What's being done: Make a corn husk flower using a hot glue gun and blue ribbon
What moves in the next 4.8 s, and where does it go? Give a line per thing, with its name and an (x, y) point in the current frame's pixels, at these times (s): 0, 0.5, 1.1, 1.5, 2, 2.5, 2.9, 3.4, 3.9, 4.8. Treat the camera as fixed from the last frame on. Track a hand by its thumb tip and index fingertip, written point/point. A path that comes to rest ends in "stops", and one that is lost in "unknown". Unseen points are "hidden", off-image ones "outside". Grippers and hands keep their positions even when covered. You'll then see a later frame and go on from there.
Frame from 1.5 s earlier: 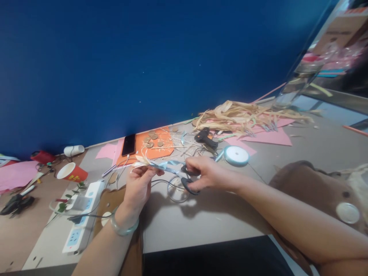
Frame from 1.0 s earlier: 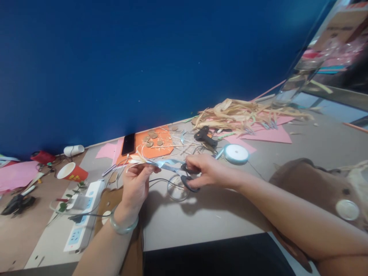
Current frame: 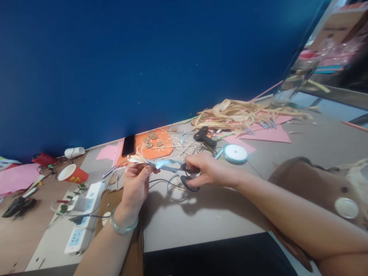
black-handled scissors: (182, 172) (181, 173) (184, 172) (182, 171) (181, 174) (181, 177) (181, 178) (183, 174) (181, 217) (185, 213)
corn husk flower: (141, 159) (141, 159) (141, 158) (140, 158) (142, 161) (142, 164) (142, 166) (139, 164) (144, 156) (177, 170)
light blue ribbon strip: (164, 163) (163, 163) (163, 162) (163, 162) (165, 165) (166, 168) (167, 170) (190, 165) (215, 161) (215, 161)
left hand: (154, 164)/(151, 164) (153, 164)/(149, 163) (153, 163)/(149, 164) (154, 162)/(150, 165) (156, 165)/(153, 168) (159, 169)/(153, 173) (159, 170)/(154, 174) (155, 167)/(152, 169) (154, 161)/(150, 162) (180, 180)/(171, 173)
right hand: (187, 180)/(196, 172) (187, 181)/(195, 171) (190, 180)/(199, 170) (188, 180)/(196, 171) (187, 184)/(197, 172) (186, 189)/(194, 176) (184, 191)/(194, 176) (187, 191)/(194, 172) (197, 219)/(190, 205) (175, 179)/(180, 175)

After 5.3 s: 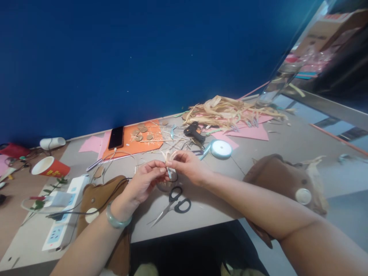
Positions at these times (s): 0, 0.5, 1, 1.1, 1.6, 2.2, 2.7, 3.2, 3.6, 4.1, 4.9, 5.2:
left hand: (168, 169)/(167, 167) (170, 172)/(169, 173) (170, 172)/(169, 177) (170, 171)/(169, 177) (170, 172)/(168, 178) (168, 169)/(167, 176) (168, 168)/(166, 169) (169, 170)/(167, 173) (166, 166)/(168, 171) (168, 168)/(166, 177) (169, 173)/(167, 174) (169, 174)/(167, 171)

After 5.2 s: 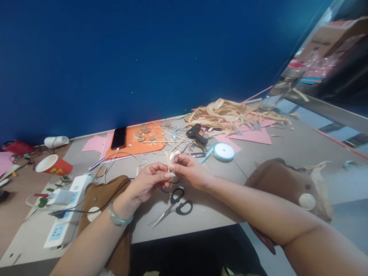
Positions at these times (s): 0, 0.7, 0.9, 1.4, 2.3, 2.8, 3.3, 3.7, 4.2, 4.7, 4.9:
corn husk flower: (171, 159) (171, 158) (166, 155) (163, 156) (166, 156) (169, 156) (171, 156) (169, 157) (164, 160) (160, 159) (161, 159)
left hand: (171, 175)/(170, 172) (172, 172)/(167, 177) (168, 166)/(164, 171) (167, 165)/(162, 171) (168, 166)/(167, 171) (170, 167)/(169, 176) (171, 168)/(172, 176) (167, 166)/(166, 163) (167, 166)/(164, 169) stops
right hand: (169, 165)/(174, 167) (168, 164)/(173, 167) (170, 160)/(172, 166) (169, 161)/(173, 165) (169, 162)/(171, 163) (170, 164)/(169, 165) (169, 162)/(171, 166) (168, 164)/(171, 167) (165, 168)/(168, 170) (166, 167)/(167, 171) (165, 172)/(166, 172)

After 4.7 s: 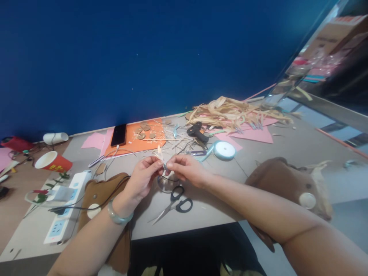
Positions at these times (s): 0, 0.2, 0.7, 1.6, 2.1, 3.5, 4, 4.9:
corn husk flower: (161, 156) (162, 156) (160, 156) (155, 154) (149, 150) (144, 147) stops
black hot glue gun: (197, 133) (197, 133) (197, 133) (196, 131) (195, 124) (173, 158) stops
left hand: (166, 161)/(161, 167) (167, 162)/(162, 167) (167, 161)/(163, 168) (162, 159)/(157, 164) (155, 155)/(151, 159) (148, 151)/(146, 155) stops
right hand: (166, 164)/(168, 169) (165, 169)/(167, 170) (165, 168)/(167, 172) (196, 136)/(199, 132) (202, 134)/(202, 122) (173, 164)/(175, 165) (173, 164)/(172, 163) (173, 165)/(172, 163)

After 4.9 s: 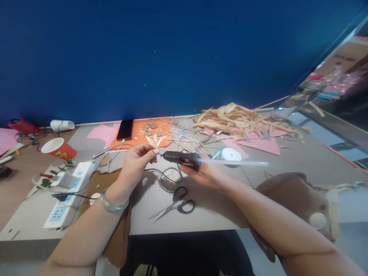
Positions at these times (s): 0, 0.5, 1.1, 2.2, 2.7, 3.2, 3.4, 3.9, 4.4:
black hot glue gun: (184, 159) (185, 158) (184, 159) (185, 158) (187, 154) (187, 155) (186, 155) (191, 163) (201, 135)
right hand: (180, 165)/(179, 163) (181, 164)/(178, 163) (181, 165)/(179, 164) (181, 164)/(180, 163) (183, 163)/(179, 165) (183, 165)/(185, 172) (182, 164)/(182, 168) (189, 175)/(186, 175) (206, 141)/(208, 131)

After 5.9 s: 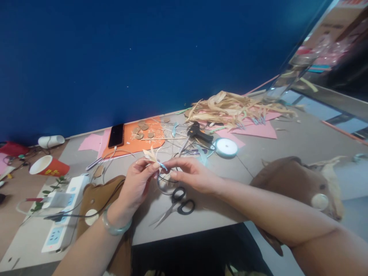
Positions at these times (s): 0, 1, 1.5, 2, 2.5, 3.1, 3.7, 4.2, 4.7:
corn husk flower: (152, 156) (148, 153) (146, 153) (145, 152) (145, 152) (146, 152) (146, 152) (138, 151) (130, 151)
thin stick with blue ribbon tip: (175, 130) (175, 130) (175, 130) (175, 130) (175, 130) (174, 132) (164, 121) (161, 133) (151, 158)
left hand: (161, 163)/(157, 166) (154, 160)/(150, 162) (152, 158)/(149, 162) (152, 158)/(148, 162) (151, 158)/(148, 163) (152, 158)/(148, 163) (150, 157)/(147, 163) (146, 156)/(143, 160) (136, 154)/(134, 158)
right hand: (169, 174)/(160, 167) (186, 136)/(190, 145) (184, 142)/(183, 147) (186, 136)/(192, 143) (184, 137)/(193, 145) (174, 156)/(171, 157) (198, 130)/(189, 125) (195, 127)/(188, 129) (175, 154)/(176, 157)

